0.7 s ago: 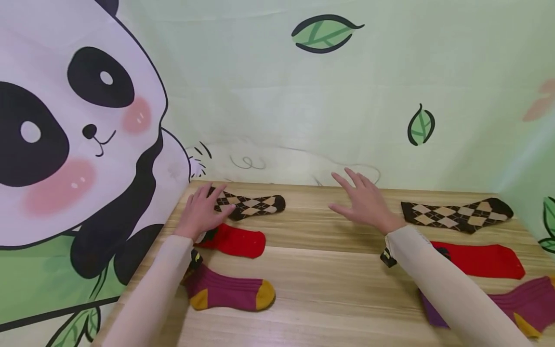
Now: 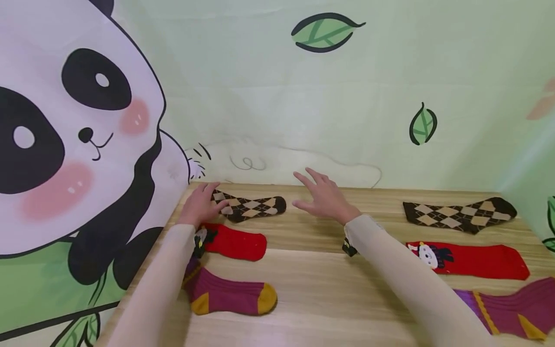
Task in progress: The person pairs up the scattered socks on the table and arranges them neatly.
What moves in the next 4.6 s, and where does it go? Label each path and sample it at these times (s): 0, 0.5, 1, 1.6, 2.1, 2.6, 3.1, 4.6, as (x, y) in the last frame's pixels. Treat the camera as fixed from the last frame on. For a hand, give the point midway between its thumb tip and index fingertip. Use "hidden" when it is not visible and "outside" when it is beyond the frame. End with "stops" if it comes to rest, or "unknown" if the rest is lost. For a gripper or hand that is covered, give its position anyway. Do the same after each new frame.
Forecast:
left hand: (225, 191) (219, 189) (218, 191) (218, 194) (219, 195) (219, 195) (215, 197) (208, 187)
right hand: (290, 187) (276, 188) (269, 193) (266, 198) (265, 201) (265, 202) (265, 203) (269, 195)

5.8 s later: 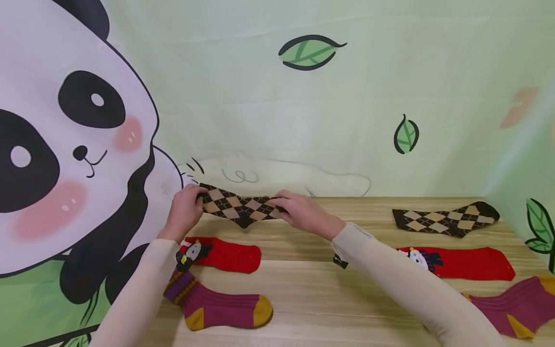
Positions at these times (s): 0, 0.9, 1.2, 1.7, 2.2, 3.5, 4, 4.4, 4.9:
brown argyle sock: (242, 209) (249, 212) (253, 213) (262, 218) (275, 226) (310, 254) (321, 266) (334, 279) (339, 291)
left hand: (207, 192) (214, 195) (216, 195) (223, 199) (234, 205) (265, 225) (275, 234) (283, 245) (289, 256)
right hand: (269, 206) (280, 212) (285, 213) (296, 217) (312, 225) (350, 248) (360, 257) (370, 270) (378, 279)

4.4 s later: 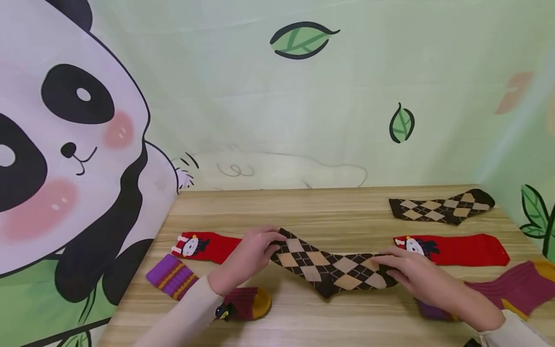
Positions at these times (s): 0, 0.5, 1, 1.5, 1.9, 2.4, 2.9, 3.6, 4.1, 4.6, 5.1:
brown argyle sock: (330, 271) (336, 282) (340, 287) (343, 294) (344, 296) (343, 297) (344, 297) (344, 298) (344, 297) (344, 298) (349, 299)
left hand: (279, 239) (286, 249) (288, 255) (290, 264) (289, 269) (288, 271) (287, 272) (287, 272) (287, 272) (289, 271) (296, 268)
right hand: (367, 260) (374, 269) (377, 273) (377, 278) (377, 282) (378, 282) (380, 282) (379, 283) (378, 284) (379, 282) (383, 269)

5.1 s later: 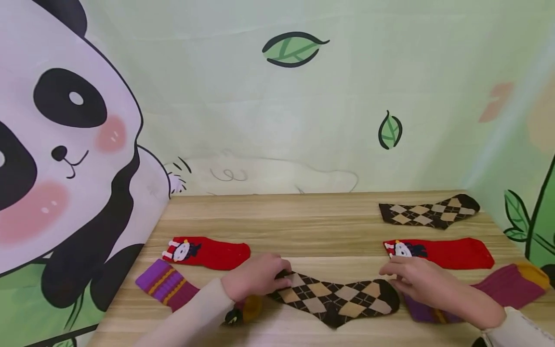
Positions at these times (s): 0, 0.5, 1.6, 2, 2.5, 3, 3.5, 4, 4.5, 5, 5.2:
left hand: (287, 272) (304, 246) (372, 190) (377, 184) (382, 191) (385, 197) (381, 201) (381, 206) stops
right hand: (373, 272) (386, 232) (429, 186) (431, 183) (427, 185) (427, 195) (426, 200) (430, 207) (433, 209) stops

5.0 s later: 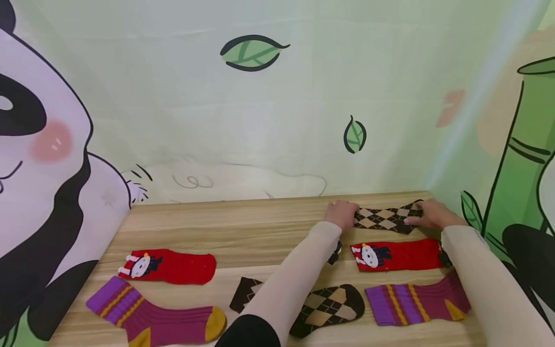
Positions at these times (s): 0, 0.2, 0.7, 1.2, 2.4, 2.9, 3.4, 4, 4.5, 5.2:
brown argyle sock: (395, 219) (396, 219) (397, 219) (394, 213) (388, 204) (391, 211) (385, 214) (374, 215) (361, 221) (341, 229)
left hand: (349, 212) (349, 212) (347, 211) (348, 204) (339, 192) (336, 193) (335, 195) (325, 193) (315, 195) (297, 198)
right hand: (398, 210) (399, 210) (399, 202) (404, 191) (411, 184) (418, 189) (415, 195) (409, 203) (399, 213) (379, 222)

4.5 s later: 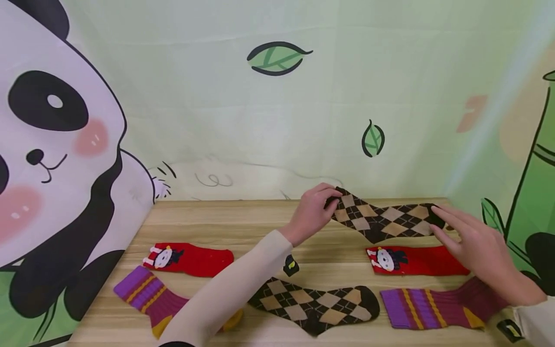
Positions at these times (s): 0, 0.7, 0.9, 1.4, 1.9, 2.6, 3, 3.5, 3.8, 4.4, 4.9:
brown argyle sock: (380, 222) (360, 228) (353, 230) (343, 232) (335, 236) (324, 241) (321, 243) (317, 248) (316, 254) (315, 265) (315, 276)
left hand: (333, 196) (314, 198) (308, 200) (298, 203) (291, 207) (279, 214) (274, 216) (271, 220) (268, 225) (266, 235) (266, 245)
right hand: (418, 216) (397, 224) (392, 225) (383, 229) (376, 231) (365, 233) (362, 234) (359, 237) (358, 238) (361, 247) (363, 257)

